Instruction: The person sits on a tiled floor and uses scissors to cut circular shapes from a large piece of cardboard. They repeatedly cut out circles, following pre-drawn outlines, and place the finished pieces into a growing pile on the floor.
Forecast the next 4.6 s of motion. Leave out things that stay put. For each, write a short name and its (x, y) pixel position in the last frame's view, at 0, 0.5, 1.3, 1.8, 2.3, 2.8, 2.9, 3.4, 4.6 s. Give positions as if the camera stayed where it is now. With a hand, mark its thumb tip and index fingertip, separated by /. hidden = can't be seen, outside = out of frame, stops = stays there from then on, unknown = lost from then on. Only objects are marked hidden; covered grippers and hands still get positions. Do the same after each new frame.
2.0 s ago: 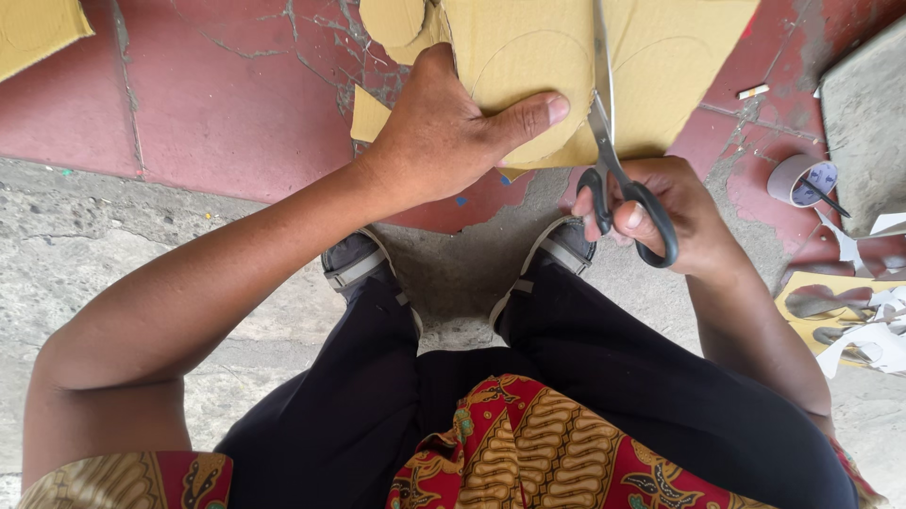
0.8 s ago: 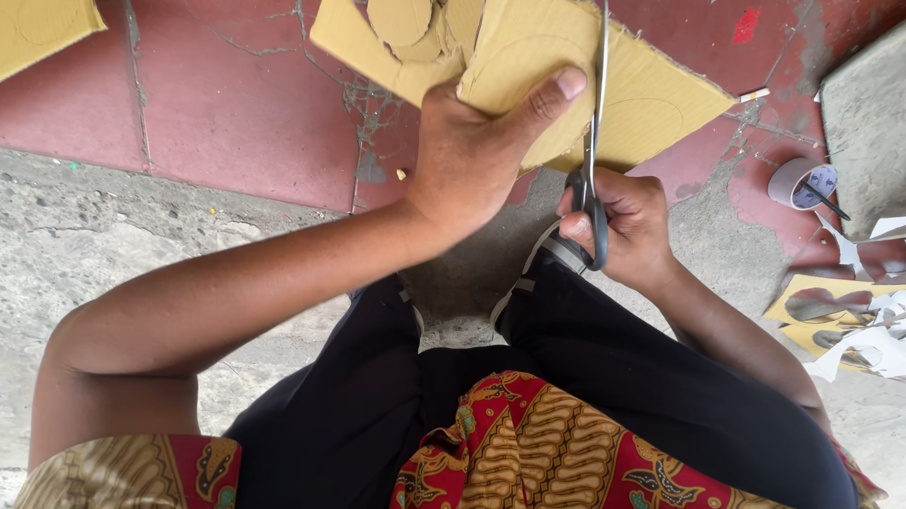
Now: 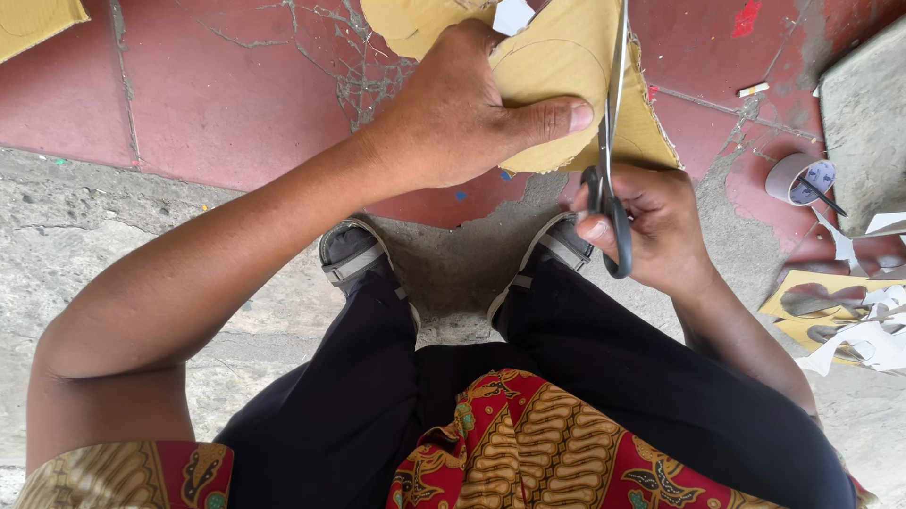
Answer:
black-handled scissors: (606, 148) (611, 151) (610, 159) (610, 158) (612, 170) (604, 166) (602, 156) (719, 165) (687, 150)
yellow cardboard piece with oval outline: (559, 85) (558, 86) (552, 99) (556, 99) (558, 125) (551, 127) (540, 122) (471, 65) hidden
yellow cardboard piece with oval outline: hidden hidden hidden hidden (555, 29) (555, 29) (555, 29) (555, 29) (539, 121)
left hand: (579, 119)/(559, 77) (576, 122)/(560, 37) (574, 131)/(566, 110) (603, 89)/(594, 78) (587, 137)/(567, 115) (564, 153)/(538, 115) (563, 164)/(543, 129) (489, 54)/outside (507, 144)/(504, 107)
right hand: (580, 227)/(586, 213) (582, 229)/(592, 216) (580, 239)/(590, 216) (582, 226)/(593, 218) (594, 250)/(588, 224) (588, 245)/(597, 223) (582, 236)/(600, 228) (721, 196)/(672, 211) (665, 181)/(640, 195)

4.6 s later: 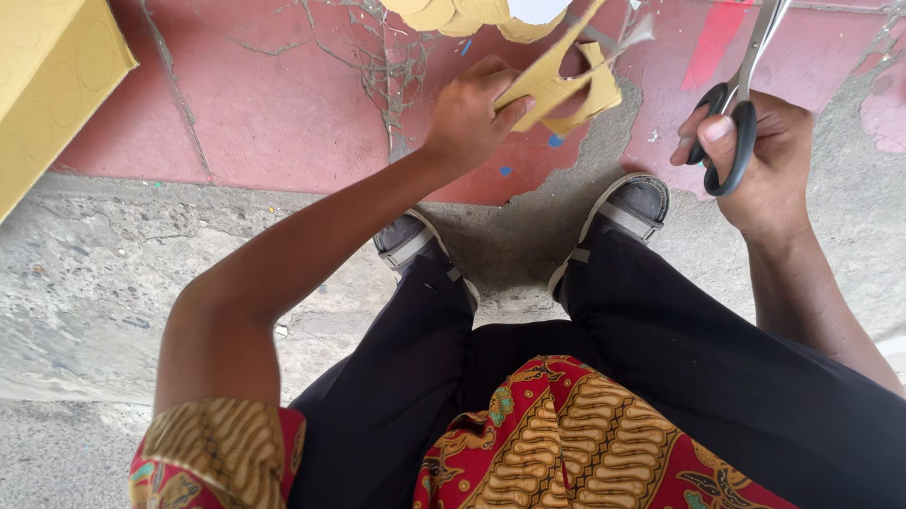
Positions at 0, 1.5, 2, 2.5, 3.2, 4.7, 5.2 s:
black-handled scissors: (740, 85) (630, 153) (612, 133) (617, 129) (625, 133) (630, 127) (642, 119)
yellow cardboard piece with oval outline: (545, 82) (454, 51) (479, 76) (475, 77) (485, 88) (490, 88) (496, 87)
left hand: (533, 105)/(524, 64) (489, 69)/(496, 68) (510, 107)/(529, 108) (523, 102)/(531, 93) (531, 130)/(552, 99) (540, 136)/(562, 116) (539, 121)/(557, 106)
right hand: (708, 129)/(688, 145) (617, 221)/(618, 204) (597, 210)/(593, 198) (596, 211)/(610, 199) (587, 217)/(595, 195) (642, 211)/(620, 199) (629, 194)/(633, 189)

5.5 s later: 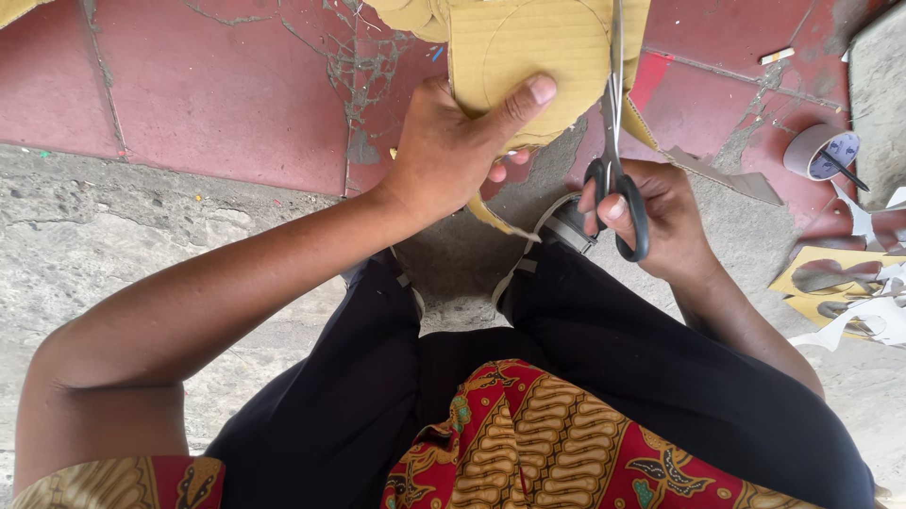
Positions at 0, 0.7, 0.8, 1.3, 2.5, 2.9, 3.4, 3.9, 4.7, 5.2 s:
black-handled scissors: (613, 141) (630, 146) (631, 145) (635, 146) (708, 110) (627, 120) (581, 152) (596, 159) (600, 159) (589, 163)
yellow cardboard piece with oval outline: (535, 68) (555, 88) (558, 85) (558, 92) (599, 79) (511, 87) (499, 71) (520, 87) (518, 89) (522, 94)
left hand: (547, 99)/(539, 128) (562, 127)/(545, 128) (562, 128)/(545, 132) (558, 137)/(537, 142) (569, 260)/(541, 237) (535, 116)/(533, 89) (525, 87)/(525, 69) (548, 114)/(546, 107) (552, 127)/(551, 70) (557, 117)/(552, 110)
right hand: (608, 206)/(588, 212) (623, 231)/(604, 200) (624, 230)/(595, 200) (606, 226)/(618, 204) (642, 140)/(628, 149) (600, 200)/(564, 179) (575, 230)/(551, 200) (581, 240)/(564, 203) (578, 243)/(590, 212) (572, 250)/(571, 208)

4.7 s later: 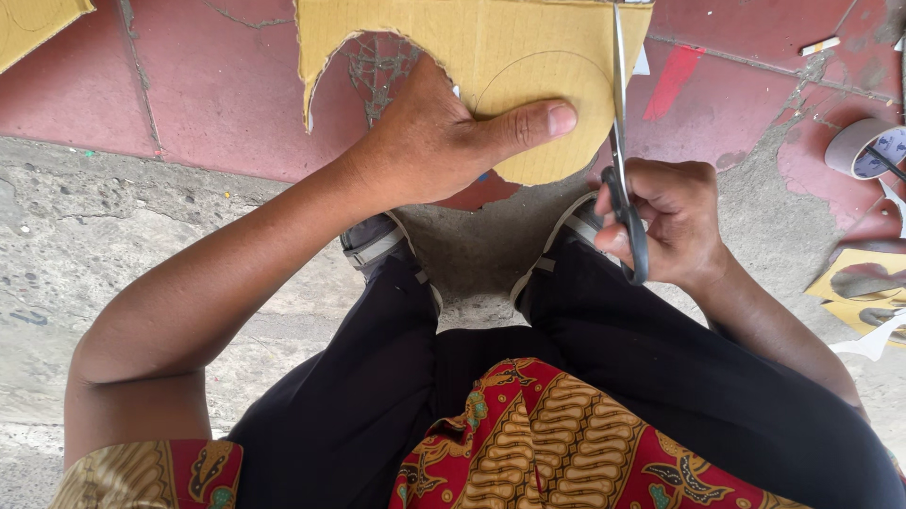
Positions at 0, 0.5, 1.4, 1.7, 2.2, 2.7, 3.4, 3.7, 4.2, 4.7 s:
black-handled scissors: (619, 158) (607, 162) (599, 162) (612, 153) (616, 142) (618, 156) (619, 145) (609, 161) stops
yellow cardboard piece with oval outline: (535, 88) (539, 92) (539, 85) (549, 85) (550, 78) (549, 97) (546, 85) (541, 100) (552, 116) (551, 113)
left hand: (568, 125)/(569, 68) (573, 115)/(569, 109) (559, 109)/(563, 96) (583, 102)/(584, 83) (572, 71)/(571, 73) (586, 114)/(583, 93) (594, 80)/(600, 58) (572, 114)/(571, 91) (588, 142)/(574, 91) (576, 144)/(559, 58)
right hand: (593, 242)/(608, 212) (587, 250)/(588, 208) (586, 243)/(580, 216) (576, 230)/(591, 206) (588, 219)/(593, 203) (593, 246)/(592, 203) (593, 226)/(602, 211) (590, 249)/(588, 215) (592, 251)/(593, 209) (607, 242)/(598, 216)

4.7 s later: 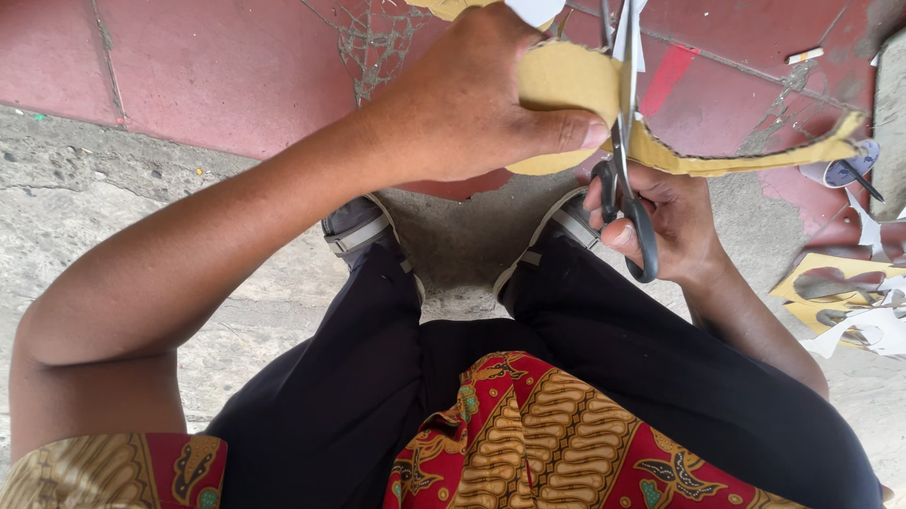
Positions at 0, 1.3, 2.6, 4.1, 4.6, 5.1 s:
black-handled scissors: (620, 156) (643, 134) (667, 130) (673, 138) stops
long yellow cardboard scrap: hidden hidden hidden (464, 53) (395, 2) (432, 15)
white scalloped scrap strip: (631, 35) (631, 35) (631, 35) hidden (468, 130) (475, 120)
left hand: (590, 135)/(578, 44) (453, 63)/outside outside (454, 78)/(464, 90) (384, 11)/(402, 37) (422, 17)/(431, 49)
right hand: (616, 238)/(602, 211) (621, 167)/(611, 187) (634, 154)/(635, 173) (634, 90)/(638, 87) (546, 149)/(556, 141) (551, 134)/(564, 113)

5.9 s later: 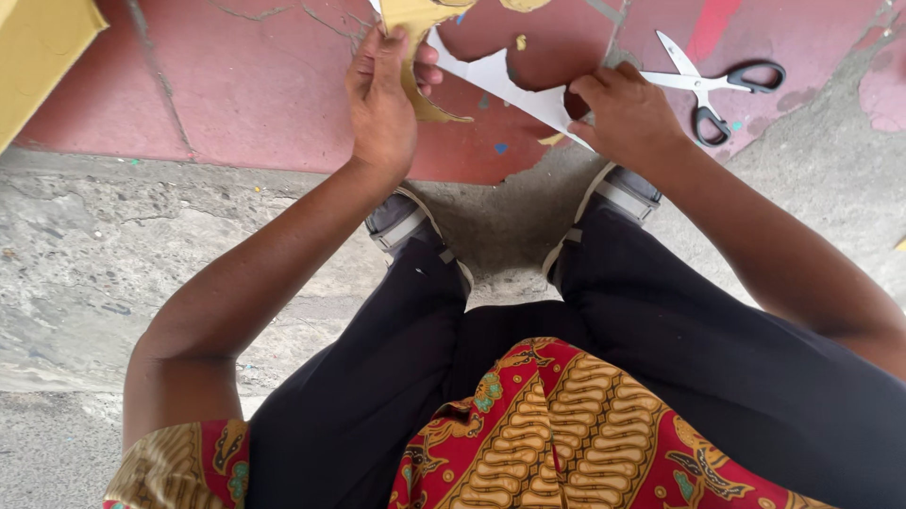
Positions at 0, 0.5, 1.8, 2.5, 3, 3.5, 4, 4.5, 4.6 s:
white scalloped scrap strip: (498, 79) (584, 61) outside hidden hidden hidden hidden hidden hidden
C-shaped yellow cardboard scrap: (569, 124) (639, 141) hidden hidden hidden hidden hidden hidden hidden
large folded yellow cardboard sheet: (37, 54) (37, 54) (37, 54) (37, 54) (37, 54) outside (93, 177) (145, 81) (142, 62)
left hand: (395, 34)/(423, 28) (401, 23)/(428, 28) (463, 97)/(462, 52) (347, 37)/(344, 8) (123, 9)/(179, 22) (147, 133)/(157, 128) (219, 190)/(233, 170) (188, 166)/(195, 174) (226, 167)/(232, 172)
right hand: (575, 132)/(584, 105) (641, 103)/(639, 99) outside (774, 115)/(766, 112) (797, 102)/(788, 97) (826, 85)/(814, 77) (753, 101)/(790, 59) (759, 131)/(789, 96) (757, 127)/(785, 91)

